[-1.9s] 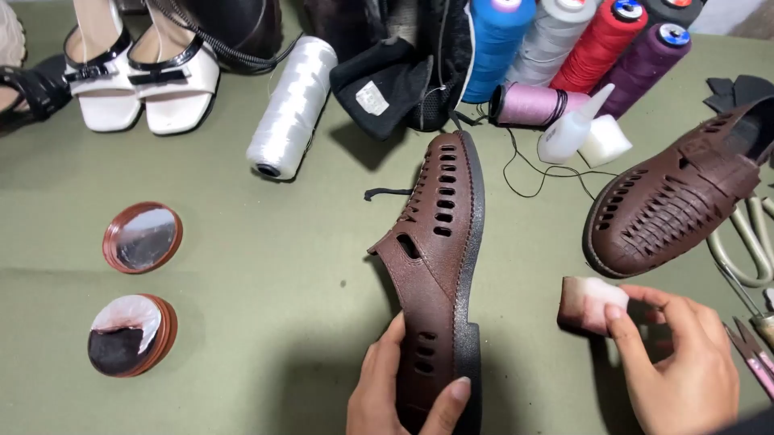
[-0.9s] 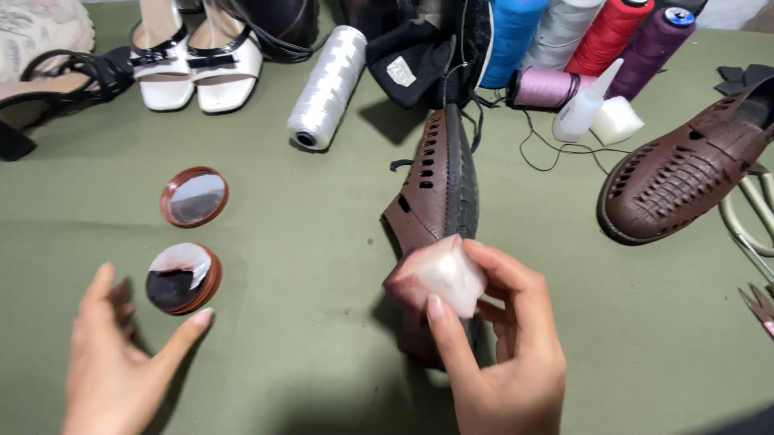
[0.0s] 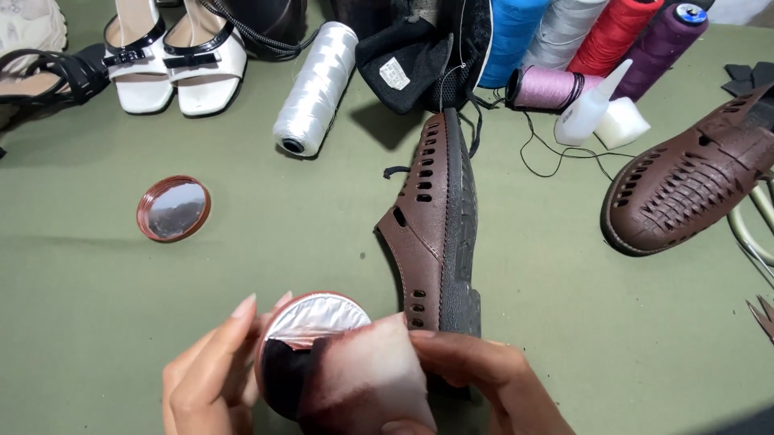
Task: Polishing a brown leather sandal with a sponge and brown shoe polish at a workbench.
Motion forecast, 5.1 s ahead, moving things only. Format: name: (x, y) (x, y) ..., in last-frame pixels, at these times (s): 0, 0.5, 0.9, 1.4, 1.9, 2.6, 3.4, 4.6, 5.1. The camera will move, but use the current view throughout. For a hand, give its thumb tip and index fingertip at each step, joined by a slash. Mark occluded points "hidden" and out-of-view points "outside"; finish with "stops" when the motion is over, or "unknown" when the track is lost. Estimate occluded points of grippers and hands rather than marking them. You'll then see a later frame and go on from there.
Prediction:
polish-stained white sponge: (365, 381) (332, 368) (388, 364) (358, 368) (410, 279) (232, 349) (222, 348) (212, 361) (217, 351)
open shoe polish tin with foil: (308, 350) (318, 346) (312, 340) (320, 355) (286, 347) (212, 335) (234, 325) (224, 341) (239, 342)
left hand: (281, 372)/(250, 303) (263, 378)/(250, 311) (268, 243)/(270, 174) (252, 318)/(287, 261) (186, 350)/(182, 298) (71, 397)/(61, 316) (97, 320)/(204, 298) (196, 359)/(143, 298) (129, 352)/(141, 320)
right hand: (385, 414)/(412, 346) (367, 377)/(358, 366) (485, 350)/(476, 349) (459, 359)/(436, 332) (358, 340)/(345, 293) (224, 370)/(217, 387) (253, 332)/(247, 332) (256, 370)/(251, 384) (256, 322)/(248, 372)

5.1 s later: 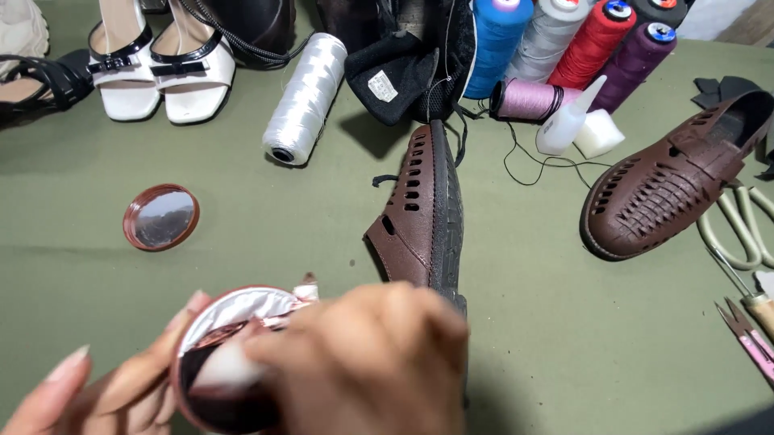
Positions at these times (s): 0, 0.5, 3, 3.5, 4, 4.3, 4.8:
polish-stained white sponge: (227, 365) (199, 396) (247, 381) (237, 372) (235, 378) (291, 366) (260, 393)
open shoe polish tin with foil: (239, 353) hidden (212, 370) (229, 354) (247, 343) (227, 356) (251, 361)
right hand: (266, 337)/(257, 386) (234, 353)/(227, 402) (295, 313)/(283, 374) (279, 280)/(273, 318) (267, 258)/(262, 284) (265, 341)/(260, 372) (218, 415)/outside

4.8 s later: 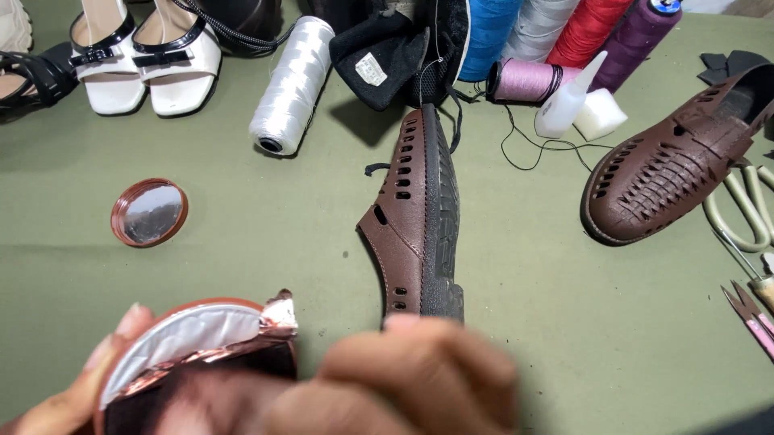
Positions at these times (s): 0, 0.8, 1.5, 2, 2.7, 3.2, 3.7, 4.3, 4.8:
brown leather sandal: (412, 242) (412, 242) (412, 242) (412, 242) (412, 242) (429, 246) (459, 233) (490, 227) (481, 249)
polish-stained white sponge: (218, 405) (298, 391) (227, 424) (345, 365) (573, 302) (541, 310) (493, 278) (511, 272) (525, 243)
open shoe polish tin with foil: (196, 375) (189, 382) (223, 392) (173, 373) (22, 345) stops
left hand: (258, 313)/(296, 294) (87, 307)/(183, 327) (201, 368)/(185, 343) (92, 350)/(109, 374) (180, 363)/(162, 362) (491, 370)/(427, 343) (444, 370)/(415, 324) (418, 337)/(407, 375) (446, 383)/(400, 365)
right hand: (170, 431)/outside (385, 412)/(359, 385) (363, 380)/(334, 411) (362, 370)/(375, 361) (607, 318)/(571, 267) (557, 318)/(542, 272) (504, 305)/(519, 255) (521, 286)/(523, 248) (525, 252)/(543, 225)

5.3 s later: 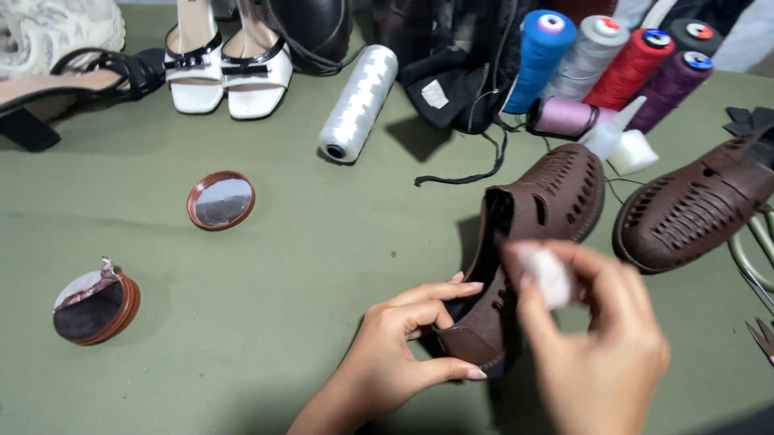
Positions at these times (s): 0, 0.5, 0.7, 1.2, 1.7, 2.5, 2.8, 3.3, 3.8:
brown leather sandal: (514, 248) (515, 252) (523, 257) (525, 262) (527, 270) (486, 287) (485, 292) (496, 294) (505, 300)
polish-stained white sponge: (539, 273) (573, 245) (577, 249) (574, 253) (582, 253) (534, 345) (561, 320) (537, 348) (559, 345)
left hand: (481, 375)/(438, 350) (474, 369)/(436, 348) (475, 366)/(441, 348) (477, 370)/(445, 354) (492, 374)/(452, 370) (474, 428)/(455, 419) (479, 433)/(458, 426) outside outside
right hand: (537, 272)/(551, 250) (558, 242)/(596, 227) (571, 243)/(604, 226) (567, 251)/(600, 233) (574, 254)/(597, 232) (519, 348)/(527, 326) (547, 328)/(552, 312) (521, 351)/(522, 336) (534, 348)/(541, 336)

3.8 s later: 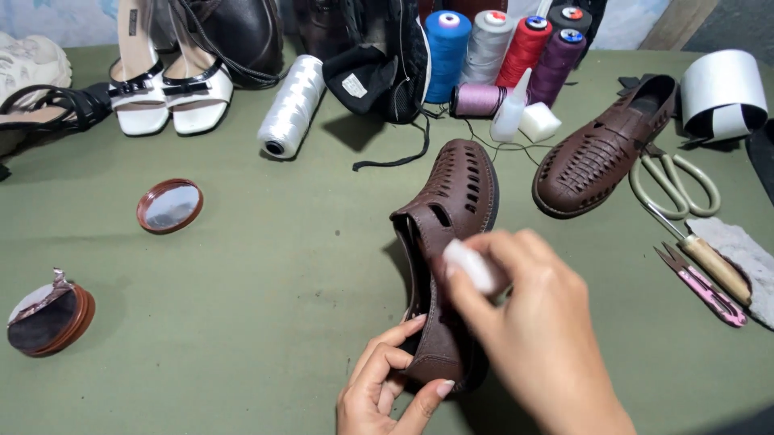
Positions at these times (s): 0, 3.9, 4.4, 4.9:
polish-stained white sponge: (469, 268) (422, 366) stops
left hand: (446, 379)/(424, 381) (439, 397)/(427, 326) (439, 399)/(424, 324) (455, 407)/(416, 323)

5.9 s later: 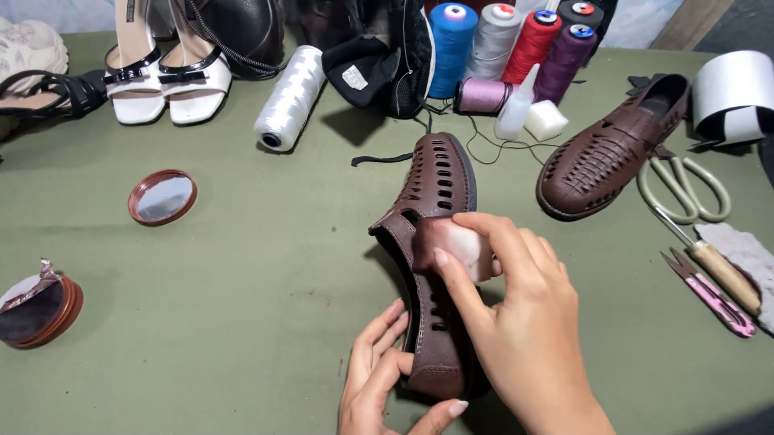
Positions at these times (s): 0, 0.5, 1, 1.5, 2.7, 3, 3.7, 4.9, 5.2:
brown leather sandal: (417, 260) (395, 242) (419, 247) (416, 264) (438, 269) (428, 286) (435, 279) (435, 267) (440, 270)
polish-stained white sponge: (451, 248) (409, 264) (452, 252) (449, 323) (482, 319) (447, 264) (457, 235) (483, 307) (490, 226)
left hand: (462, 402)/(432, 390) (433, 382)/(425, 398) (464, 380)/(429, 394) (419, 393)/(428, 428) (455, 411)/(460, 394) (435, 402)/outside (422, 391)/(422, 431) (422, 374)/(409, 309) (424, 374)/(411, 309)
right hand: (444, 260)/(452, 232) (407, 276)/(416, 239) (437, 264)/(455, 236) (436, 326)/(448, 293) (458, 312)/(473, 299) (429, 261)/(439, 260) (434, 231)/(454, 228) (456, 312)/(471, 293) (468, 229)/(493, 222)

